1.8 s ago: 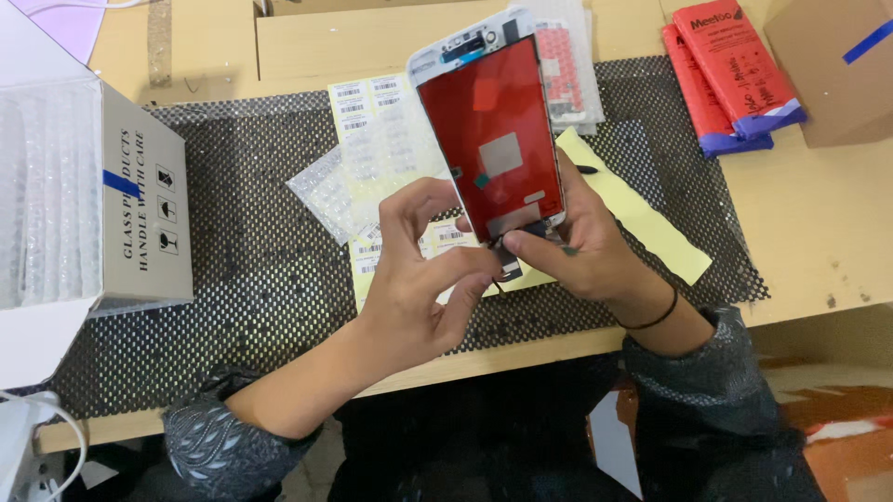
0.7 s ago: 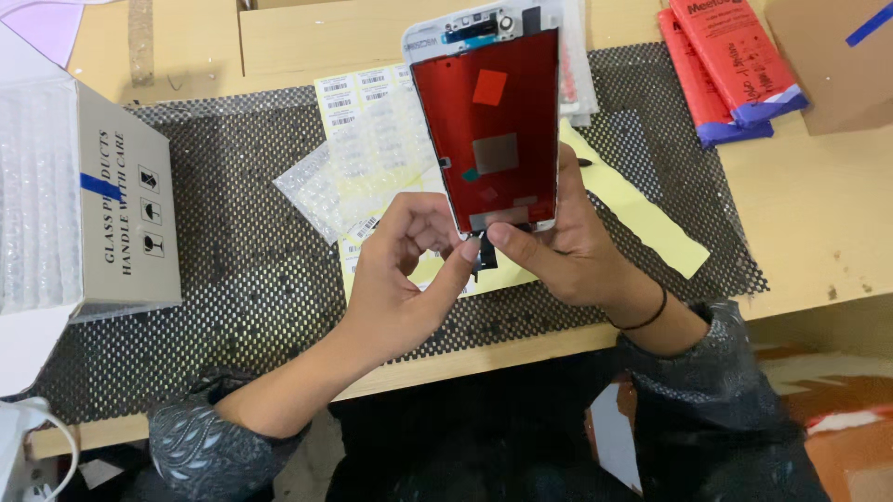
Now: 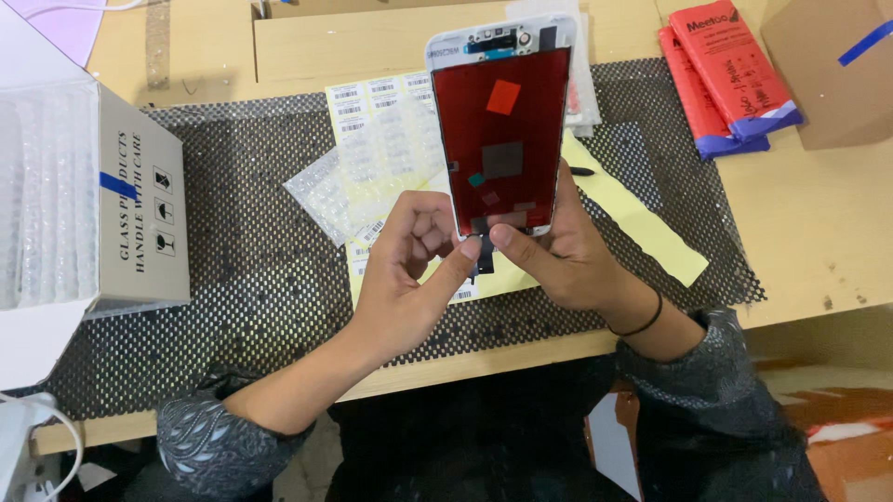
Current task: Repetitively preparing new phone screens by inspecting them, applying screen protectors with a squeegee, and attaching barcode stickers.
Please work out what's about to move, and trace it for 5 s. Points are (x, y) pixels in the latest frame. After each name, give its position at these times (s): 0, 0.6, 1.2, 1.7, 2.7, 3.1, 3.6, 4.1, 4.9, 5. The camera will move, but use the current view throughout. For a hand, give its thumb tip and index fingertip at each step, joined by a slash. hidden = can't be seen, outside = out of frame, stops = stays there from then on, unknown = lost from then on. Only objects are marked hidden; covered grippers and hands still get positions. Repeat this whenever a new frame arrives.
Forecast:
white phone screen with red backing: (501, 130) (514, 123) (513, 125) (512, 123) (506, 133) (506, 137) (513, 122) (526, 118) (538, 111) (542, 110)
left hand: (476, 244)/(467, 211) (466, 239)/(463, 220) (467, 241)/(463, 223) (455, 239)/(456, 222) (469, 241)/(456, 222) (462, 244)/(435, 222) (447, 245)/(450, 206) (460, 237)/(461, 200) (489, 263)/(477, 195) (482, 257)/(466, 198)
right hand: (505, 232)/(514, 147) (513, 220)/(483, 186) (507, 223)/(480, 193) (498, 230)/(473, 193) (492, 235)/(470, 205) (482, 232)/(458, 212) (489, 224)/(465, 217) (505, 214)/(479, 209) (502, 225)/(526, 151) (505, 222)/(532, 150)

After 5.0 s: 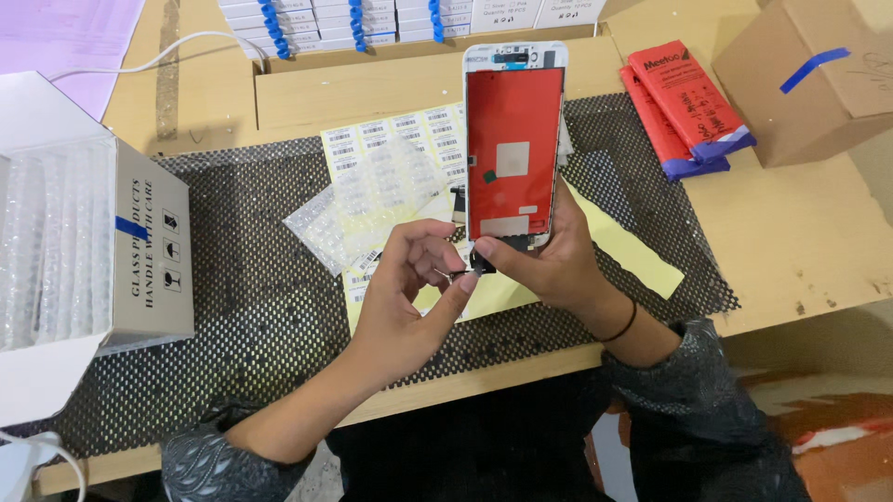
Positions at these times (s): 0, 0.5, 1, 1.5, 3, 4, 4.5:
left hand: (467, 278)/(449, 226) (448, 263)/(434, 230) (454, 268)/(461, 270) (466, 276)/(460, 266) (475, 273)/(472, 269) (463, 277)/(449, 267) (463, 278)/(445, 237)

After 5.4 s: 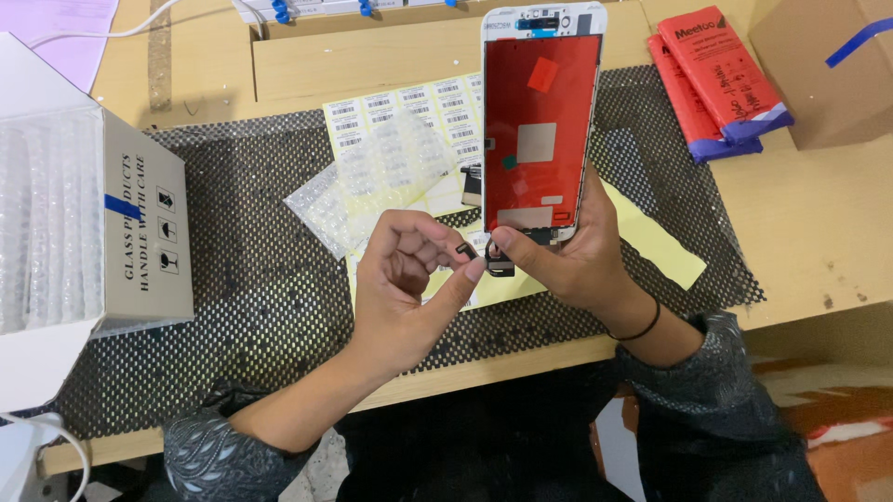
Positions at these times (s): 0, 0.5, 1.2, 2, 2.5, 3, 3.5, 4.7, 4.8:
white phone screen with red backing: (539, 125) (537, 126) (531, 128) (516, 129) (510, 135) (510, 135) (515, 129) (461, 171) (462, 173)
left hand: (477, 266)/(444, 233) (477, 269)/(445, 235) (472, 267)/(441, 238) (491, 270)/(469, 242) (494, 274)/(490, 281) (497, 282)/(491, 278) (502, 299)/(491, 277) (454, 247)/(442, 243) (455, 251)/(440, 245)
right hand: (514, 233)/(538, 157) (513, 235)/(538, 157) (508, 233)/(527, 164) (514, 209)/(516, 144) (511, 216)/(507, 161) (507, 215)/(507, 159) (511, 210)/(509, 155) (506, 238)/(458, 216) (502, 262)/(457, 219)

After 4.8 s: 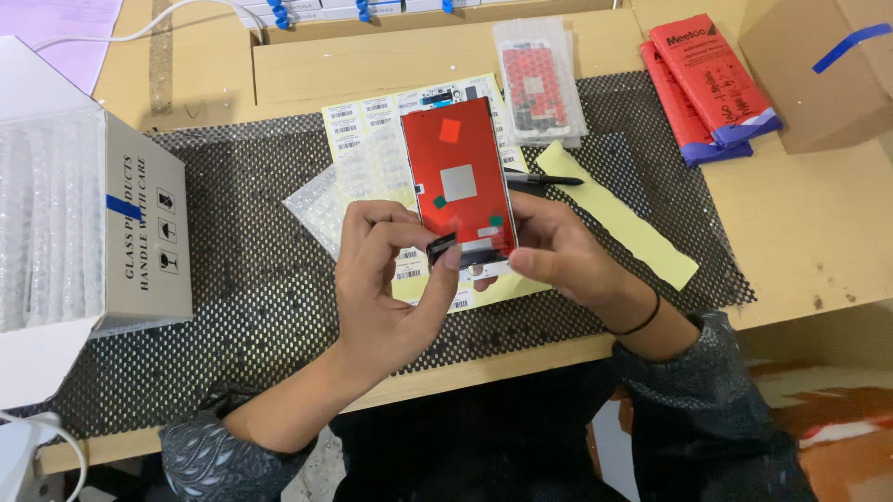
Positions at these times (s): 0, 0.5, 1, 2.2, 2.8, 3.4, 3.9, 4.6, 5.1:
white phone screen with red backing: (458, 174) (463, 174) (453, 212) (471, 166) (495, 181) (512, 169) (492, 190) (464, 182) (446, 172)
left hand: (450, 250)/(436, 244) (488, 278)/(458, 244) (477, 278)/(455, 255) (458, 269)/(390, 196) (458, 244)/(437, 229) (448, 252)/(461, 242) (466, 262)/(443, 226) (461, 245)/(454, 230) (439, 231)/(433, 216)
right hand: (496, 261)/(453, 219) (494, 229)/(471, 222) (495, 239)/(474, 248) (499, 237)/(485, 226) (479, 249)/(480, 195) (497, 234)/(501, 197) (484, 262)/(485, 206) (503, 235)/(470, 232) (489, 270)/(469, 169)

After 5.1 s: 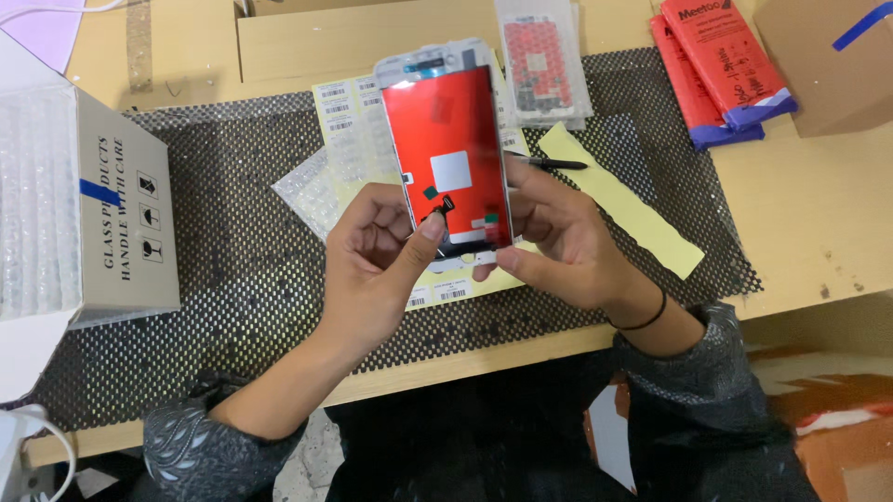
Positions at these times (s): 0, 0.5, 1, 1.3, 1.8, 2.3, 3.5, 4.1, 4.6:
white phone screen with red backing: (446, 156) (433, 145) (447, 152) (459, 143) (483, 157) (492, 170) (488, 169) (484, 177) (492, 175)
left hand: (439, 220)/(433, 203) (433, 222)/(425, 205) (446, 225)/(441, 203) (469, 247)/(445, 195) (456, 237)/(445, 201) (465, 245)/(461, 201) (460, 238)/(460, 194) (460, 243)/(464, 201) (461, 244)/(465, 201)
right hand: (492, 262)/(471, 153) (488, 230)/(501, 128) (480, 221)/(463, 189) (497, 206)/(486, 192) (496, 199)/(538, 150) (482, 208)/(478, 196) (473, 201)/(469, 191) (475, 206)/(480, 206) (486, 196)/(492, 190)

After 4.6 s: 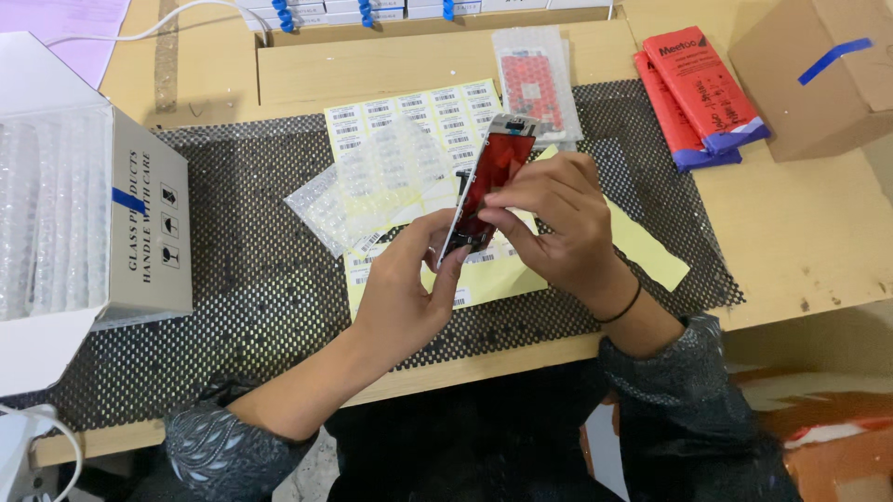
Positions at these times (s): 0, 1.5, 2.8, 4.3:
right hand: (483, 207)/(489, 201) (474, 215)/(484, 217) (480, 215)/(482, 219) (473, 239)/(494, 238)

